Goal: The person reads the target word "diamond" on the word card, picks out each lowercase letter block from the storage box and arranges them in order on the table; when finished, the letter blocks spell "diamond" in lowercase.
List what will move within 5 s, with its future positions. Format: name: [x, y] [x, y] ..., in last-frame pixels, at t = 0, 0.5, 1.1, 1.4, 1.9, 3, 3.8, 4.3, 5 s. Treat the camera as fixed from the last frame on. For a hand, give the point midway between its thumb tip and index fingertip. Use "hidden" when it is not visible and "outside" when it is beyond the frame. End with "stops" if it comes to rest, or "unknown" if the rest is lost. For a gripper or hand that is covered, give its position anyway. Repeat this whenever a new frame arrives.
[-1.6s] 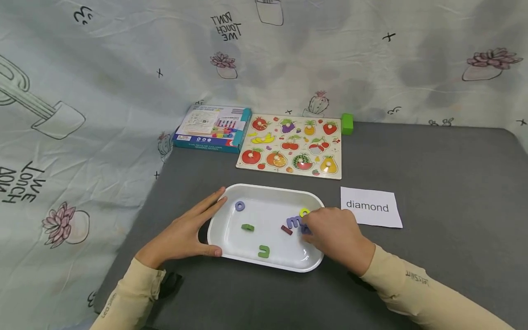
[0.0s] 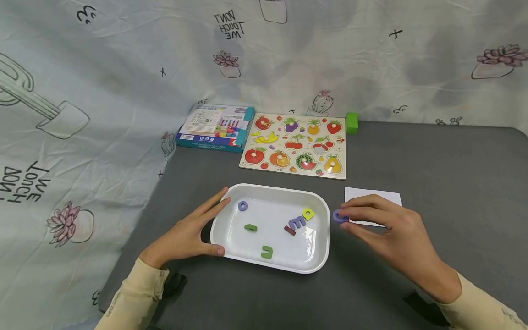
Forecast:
purple letter d: [340, 216] [348, 236] [344, 236] [344, 234] hidden hidden hidden hidden [346, 233]
dark red letter i: [290, 230] [290, 230] [290, 230] [290, 230] [290, 230] [290, 230] [285, 230] [283, 230] [335, 221]
right hand: [339, 224] [350, 245] [346, 244] [344, 239] [305, 229] [267, 242] [279, 238] [273, 235] [332, 228]

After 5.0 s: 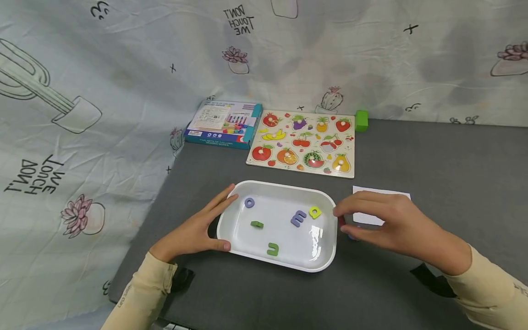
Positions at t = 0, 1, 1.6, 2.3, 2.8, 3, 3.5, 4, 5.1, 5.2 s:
dark red letter i: [342, 221] [364, 236] [365, 235] hidden hidden hidden hidden hidden [365, 236] [365, 236]
yellow letter a: [315, 213] [315, 213] [315, 213] [315, 213] hidden hidden hidden [307, 208] [377, 237] [377, 237]
right hand: [339, 228] [366, 243] [363, 236] [322, 234] [294, 225] [294, 219] [287, 219] [296, 209] [367, 230] [365, 230]

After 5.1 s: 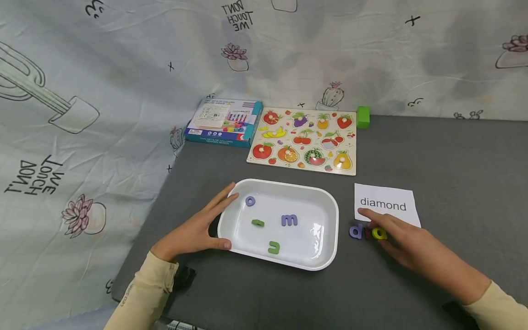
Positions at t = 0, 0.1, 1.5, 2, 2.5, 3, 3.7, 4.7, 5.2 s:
purple letter m: [289, 220] [289, 220] [289, 220] [289, 220] [289, 220] [281, 219] [367, 203] [401, 237] [399, 235]
right hand: [369, 227] [368, 227] [352, 225] [303, 223] [280, 225] [271, 222] [364, 210] [396, 238] [391, 236]

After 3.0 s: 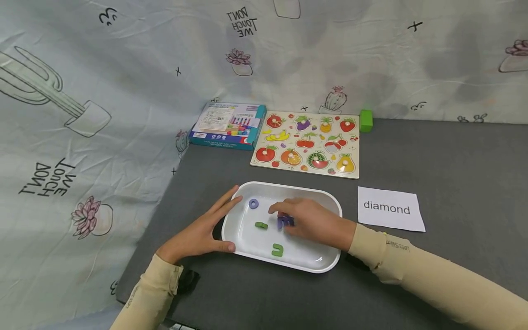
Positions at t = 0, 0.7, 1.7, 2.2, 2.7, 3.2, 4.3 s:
purple letter m: [285, 221] [372, 207] [403, 240] [401, 238] stops
right hand: [275, 224] [367, 212] [398, 241] [394, 239] [382, 236] [371, 229] [252, 219]

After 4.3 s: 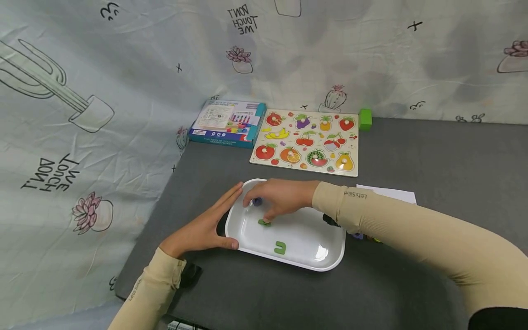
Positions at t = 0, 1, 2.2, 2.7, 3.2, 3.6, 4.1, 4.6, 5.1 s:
purple letter o: [257, 202] [260, 211] [396, 211] [415, 236] stops
right hand: [251, 216] [252, 217] [397, 219] [407, 241] [413, 242] [378, 229] [302, 240] [273, 254] [268, 255]

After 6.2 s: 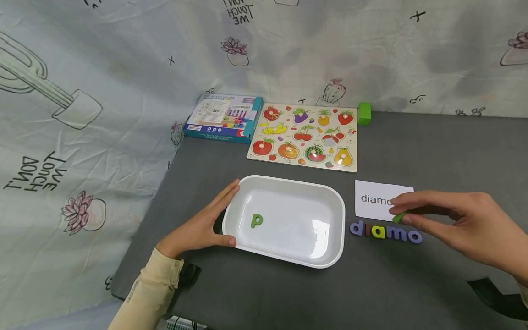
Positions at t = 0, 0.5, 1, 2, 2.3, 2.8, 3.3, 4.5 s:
green letter n: [400, 217] [436, 231] [431, 240] stops
green letter d: [257, 220] [257, 220] [257, 220] [257, 220] [257, 220] [257, 220] [255, 224] [378, 212]
right hand: [401, 220] [438, 222] [430, 233] [380, 220] [313, 220] [250, 235] [249, 232] [375, 213]

